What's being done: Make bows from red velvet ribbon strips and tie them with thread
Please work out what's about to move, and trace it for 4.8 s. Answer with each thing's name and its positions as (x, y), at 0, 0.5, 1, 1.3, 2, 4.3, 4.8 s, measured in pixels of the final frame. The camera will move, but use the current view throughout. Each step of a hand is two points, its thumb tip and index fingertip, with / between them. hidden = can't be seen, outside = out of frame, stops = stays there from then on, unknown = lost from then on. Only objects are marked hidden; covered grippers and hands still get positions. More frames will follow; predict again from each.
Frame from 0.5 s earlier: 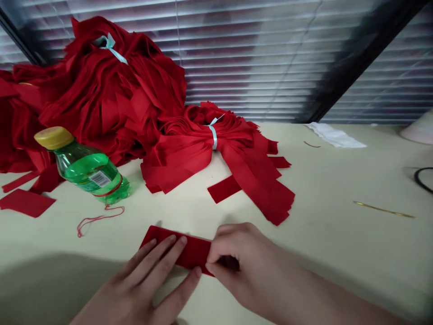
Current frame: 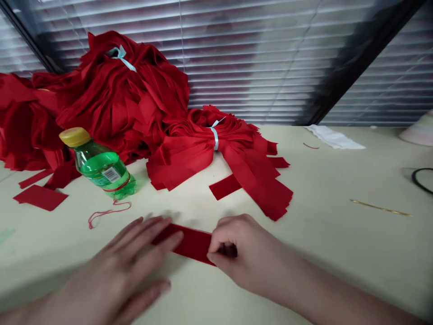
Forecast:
left hand: (160, 276)/(182, 242) (153, 230)/(163, 228) (153, 217)/(157, 224) (153, 221)/(156, 229) unknown
right hand: (221, 251)/(216, 267) (223, 251)/(220, 267) (221, 251)/(217, 266) (221, 252)/(217, 268) (222, 254)/(215, 267) (269, 297)/(261, 249) (213, 251)/(207, 257)

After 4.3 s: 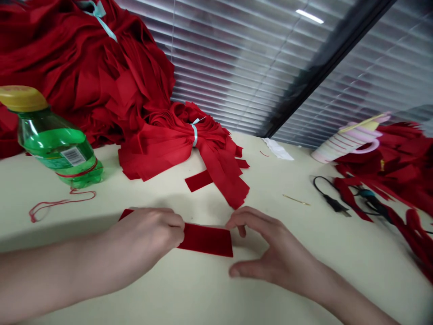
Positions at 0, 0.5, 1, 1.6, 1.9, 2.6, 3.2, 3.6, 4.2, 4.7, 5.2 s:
right hand: (227, 267)/(225, 231) (185, 237)/(179, 242) (185, 235)/(178, 246) (184, 233)/(177, 242) (184, 234)/(179, 244) (182, 233)/(182, 246) (185, 235)/(184, 246) (185, 230)/(184, 239) (189, 226)/(187, 237) (186, 234)/(184, 245) (187, 234)/(182, 234)

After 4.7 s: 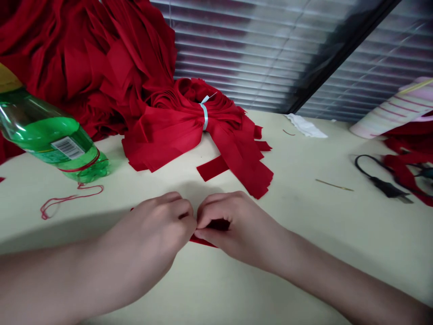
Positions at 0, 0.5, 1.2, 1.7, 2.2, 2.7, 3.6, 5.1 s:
red velvet ribbon strip: (195, 237) (194, 233) (195, 234) (196, 234) (192, 232) (192, 231) (198, 227) (198, 226)
left hand: (179, 231)/(185, 245) (173, 227)/(186, 237) (168, 231)/(182, 243) (177, 229)/(185, 242) (176, 222)/(179, 240) (180, 223)/(180, 241) (180, 231)/(179, 244) (179, 230)/(186, 236)
right hand: (202, 229)/(201, 242) (204, 229)/(198, 230) (207, 226)/(201, 242) (205, 224)/(200, 237) (199, 227)/(193, 236) (201, 226)/(199, 239) (209, 214)/(202, 228) (209, 214)/(204, 222)

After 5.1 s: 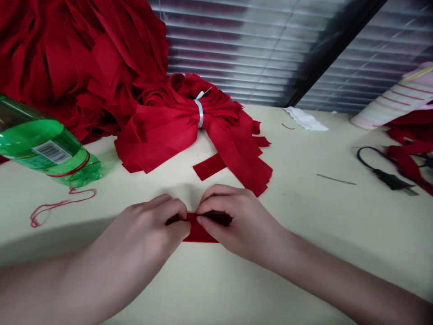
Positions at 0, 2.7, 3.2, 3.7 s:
red velvet ribbon strip: (194, 228) (169, 228) stops
right hand: (206, 215)/(200, 225) (198, 227)/(197, 240) stops

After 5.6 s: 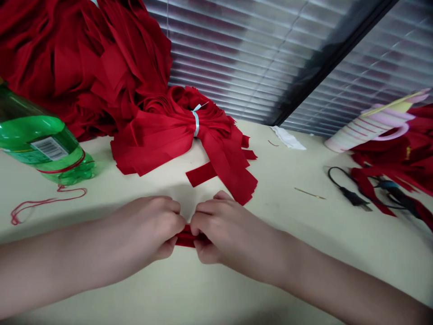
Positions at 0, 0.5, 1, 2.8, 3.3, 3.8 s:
red velvet ribbon strip: (186, 236) (194, 236) (195, 236) (178, 236) stops
right hand: (202, 235)/(205, 241) (221, 234)/(223, 240) (223, 237)/(218, 246) (186, 243)/(184, 254) (192, 245)/(186, 251) (191, 233)/(188, 246)

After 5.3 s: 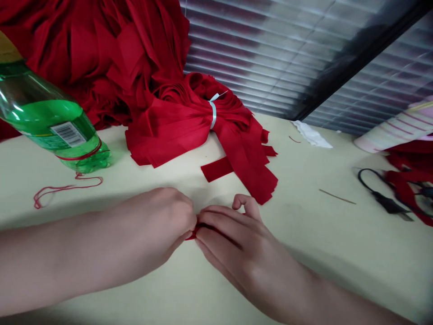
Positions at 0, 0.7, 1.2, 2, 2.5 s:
right hand: (214, 230)/(203, 243) (209, 233)/(201, 243) (211, 237)/(200, 250) (210, 233)/(204, 247) (208, 237)/(204, 251)

